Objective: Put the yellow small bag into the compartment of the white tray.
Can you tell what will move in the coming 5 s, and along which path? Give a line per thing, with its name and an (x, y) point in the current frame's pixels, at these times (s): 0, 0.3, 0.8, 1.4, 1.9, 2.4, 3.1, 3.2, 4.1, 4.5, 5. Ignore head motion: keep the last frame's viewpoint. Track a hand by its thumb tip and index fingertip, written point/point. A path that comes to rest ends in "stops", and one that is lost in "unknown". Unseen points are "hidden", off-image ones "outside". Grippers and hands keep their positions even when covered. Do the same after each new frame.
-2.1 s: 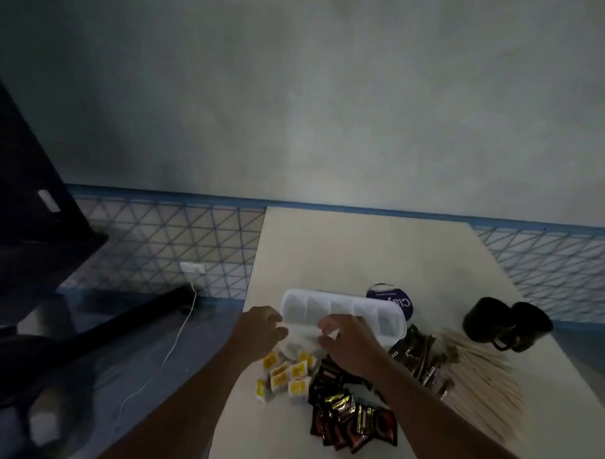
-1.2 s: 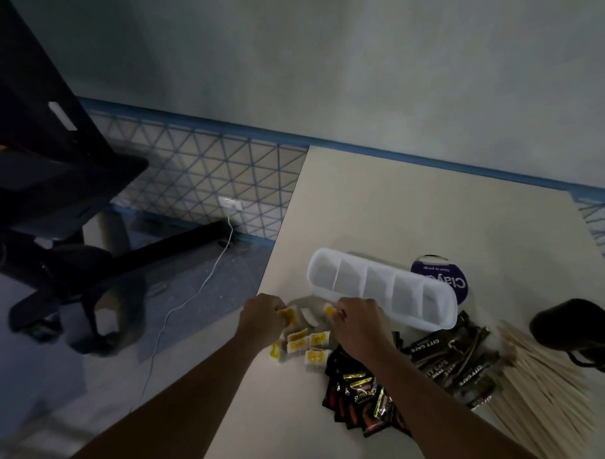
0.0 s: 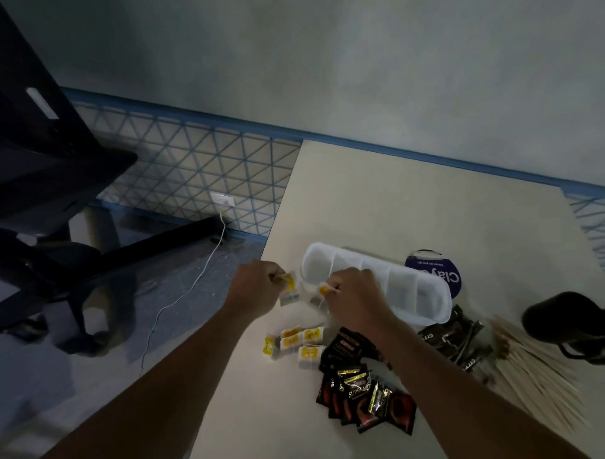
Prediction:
yellow-tagged tea bag: (288, 288) (312, 255) (321, 264) stops
yellow-tagged tea bag: (321, 295) (347, 268) (342, 266) (343, 270) stops
bunch of yellow-tagged tea bags: (290, 338) (290, 338) (290, 338) (290, 338) (290, 338) (290, 338) (294, 333) (294, 336) (288, 328) (288, 324) (291, 323)
yellow-tagged tea bag: (313, 335) (313, 335) (313, 335) (313, 335) (313, 335) (313, 335) (314, 322) (314, 321) (303, 323) (309, 320) (306, 312)
left hand: (284, 279)/(284, 279) (312, 250)/(310, 248) (315, 258)/(324, 251) (320, 247)/(330, 247) (308, 252)/(309, 247) (282, 329)/(271, 315) (289, 317)/(286, 319) (300, 320)/(290, 316) (285, 324)/(280, 311) (295, 338)/(283, 322) (291, 317)/(290, 316)
right hand: (322, 293)/(340, 303) (356, 262)/(363, 274) (349, 267)/(341, 259) (356, 263)/(348, 257) (357, 271)/(351, 266) (320, 324)/(316, 314) (322, 317)/(318, 319) (323, 316)/(319, 320) (298, 327)/(307, 316) (310, 319)/(319, 320) (314, 318)/(310, 320)

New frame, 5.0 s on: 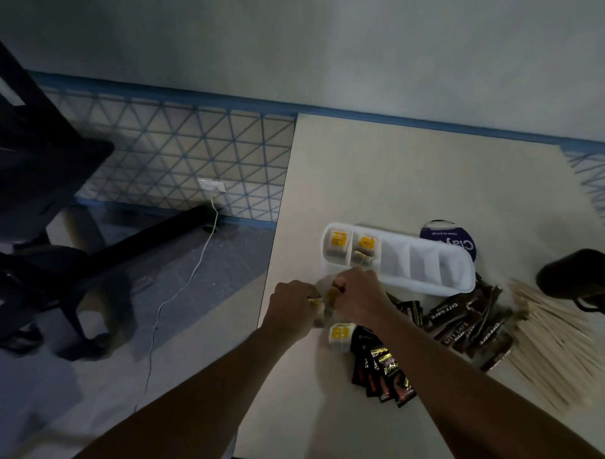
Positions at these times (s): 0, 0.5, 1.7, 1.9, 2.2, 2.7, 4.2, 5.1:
bunch of yellow-tagged tea bags: (317, 309) (320, 277) (344, 250) (343, 252) stops
yellow-tagged tea bag: (331, 295) (341, 278) (360, 256) (362, 254) (362, 250) (365, 255) (365, 262) hidden
yellow-tagged tea bag: (340, 336) (340, 336) (340, 336) (340, 336) (340, 336) (340, 336) (330, 320) (340, 240)
yellow-tagged tea bag: hidden hidden hidden hidden hidden hidden (346, 314) (372, 248)
left hand: (317, 302)/(315, 301) (318, 266)/(320, 266) (330, 244)/(338, 239) (331, 242)/(340, 239) (337, 236)/(344, 233) (334, 240)/(345, 232) (332, 318)/(331, 312) (337, 239)/(337, 242)
right hand: (340, 301)/(337, 303) (343, 277)/(346, 277) (370, 253)/(362, 250) (378, 251)/(370, 250) (375, 241)/(366, 241) (379, 245)/(369, 239) (351, 312)/(350, 309) (377, 248)/(378, 257)

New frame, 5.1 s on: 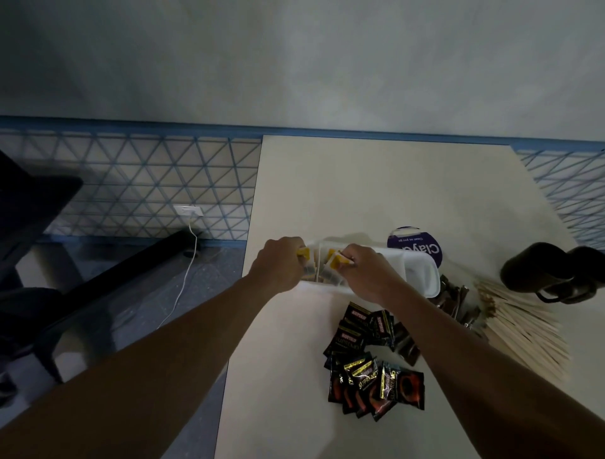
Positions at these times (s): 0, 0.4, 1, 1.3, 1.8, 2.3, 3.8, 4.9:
left hand: (301, 257)/(301, 259) (302, 261)/(299, 264) (300, 256)/(305, 259) (294, 254)/(308, 247) (297, 247)/(310, 236) (296, 247)/(310, 241) (304, 254)/(313, 248) (301, 245)/(312, 241)
right hand: (340, 262)/(341, 271) (340, 264)/(338, 264) (342, 264)/(342, 272) (339, 259)/(333, 258) (338, 254)/(329, 253) (342, 257)/(333, 250) (341, 253)/(335, 254) (344, 255)/(337, 253)

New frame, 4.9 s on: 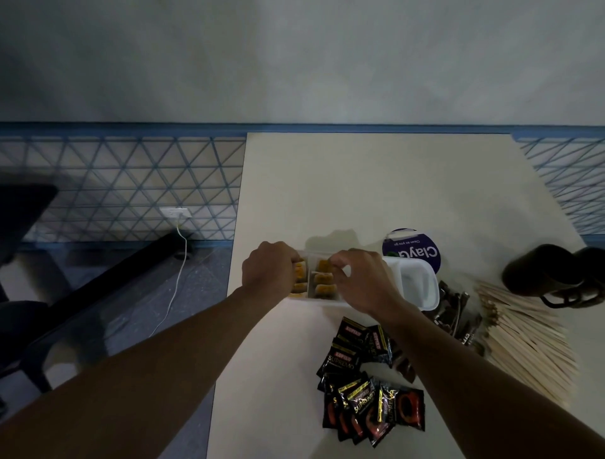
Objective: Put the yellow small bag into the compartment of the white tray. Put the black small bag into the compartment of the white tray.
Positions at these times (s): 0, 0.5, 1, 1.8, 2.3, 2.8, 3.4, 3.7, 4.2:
bunch of black coffee sachets: (387, 407) (387, 407) (387, 407) (386, 407) (396, 402) (372, 405) (380, 363) (366, 351) (342, 327)
left hand: (288, 258)/(300, 253) (294, 252)/(297, 244) (319, 292)/(324, 292) (365, 409)/(351, 370) (362, 414)/(347, 381) (359, 402)/(362, 395) (385, 381)/(374, 348) (357, 369)/(365, 341) (324, 323)/(339, 305)
right hand: (335, 268)/(328, 265) (332, 269)/(324, 265) (365, 303)/(359, 295) (401, 413)/(388, 378) (408, 402)/(406, 391) (381, 416)/(376, 383) (386, 375)/(385, 373) (373, 353)/(377, 303) (354, 324)/(358, 295)

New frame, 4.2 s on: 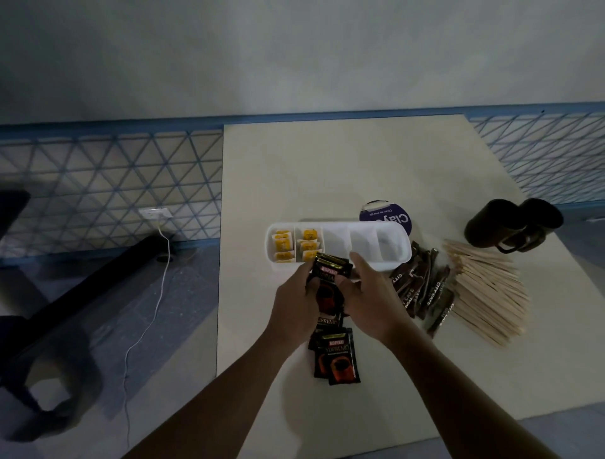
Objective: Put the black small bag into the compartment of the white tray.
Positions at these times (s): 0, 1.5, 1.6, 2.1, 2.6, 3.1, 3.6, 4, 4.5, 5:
bunch of black coffee sachets: (329, 282) (333, 241) (334, 242) (334, 241) (332, 243) (330, 241) (334, 236) (332, 239) (335, 238) (337, 231)
left hand: (313, 276)/(325, 260) (318, 269)/(306, 216) (319, 268)/(305, 217) (321, 269)/(306, 219) (321, 269)/(305, 220) (321, 269)/(305, 219) (320, 269)/(305, 219) (319, 269)/(305, 219) (322, 263)/(308, 217) (322, 313)/(315, 301)
right hand: (338, 274)/(341, 251) (346, 241)/(342, 239) (347, 242)/(343, 239) (349, 239)/(348, 236) (342, 249)/(331, 228) (344, 248)/(335, 220) (339, 234)/(328, 216) (343, 238)/(329, 208) (346, 234)/(343, 223) (331, 336)/(333, 296)

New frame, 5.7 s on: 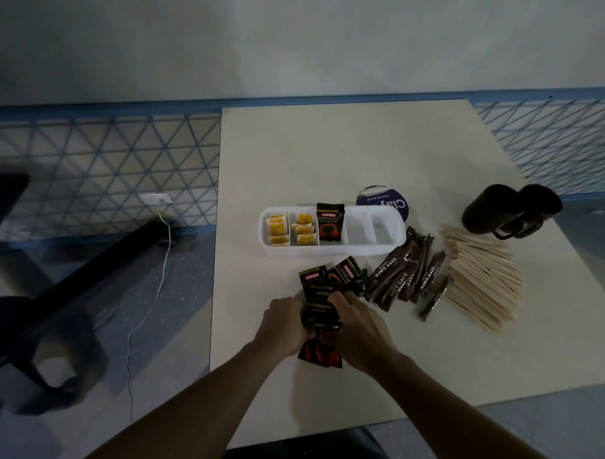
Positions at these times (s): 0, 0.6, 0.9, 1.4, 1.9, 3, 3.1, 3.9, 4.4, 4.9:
bunch of black coffee sachets: (320, 320) (336, 276) (339, 271) (343, 270) (334, 243) (336, 226) (332, 228) (331, 233) stops
left hand: (316, 329)/(310, 309) (339, 303)/(322, 276) (336, 295)/(329, 278) (338, 279)/(334, 261) (338, 254)/(340, 238) (317, 238)/(302, 199) (316, 247)/(299, 199) (311, 251)/(298, 203) stops
right hand: (318, 332)/(325, 301) (341, 281)/(349, 272) (346, 279)/(345, 250) (347, 272)/(346, 268) (361, 238)/(348, 235) (351, 217)/(357, 223) (346, 220)/(350, 225) (338, 221)/(336, 203) (334, 237)/(331, 198) (336, 234)/(334, 199)

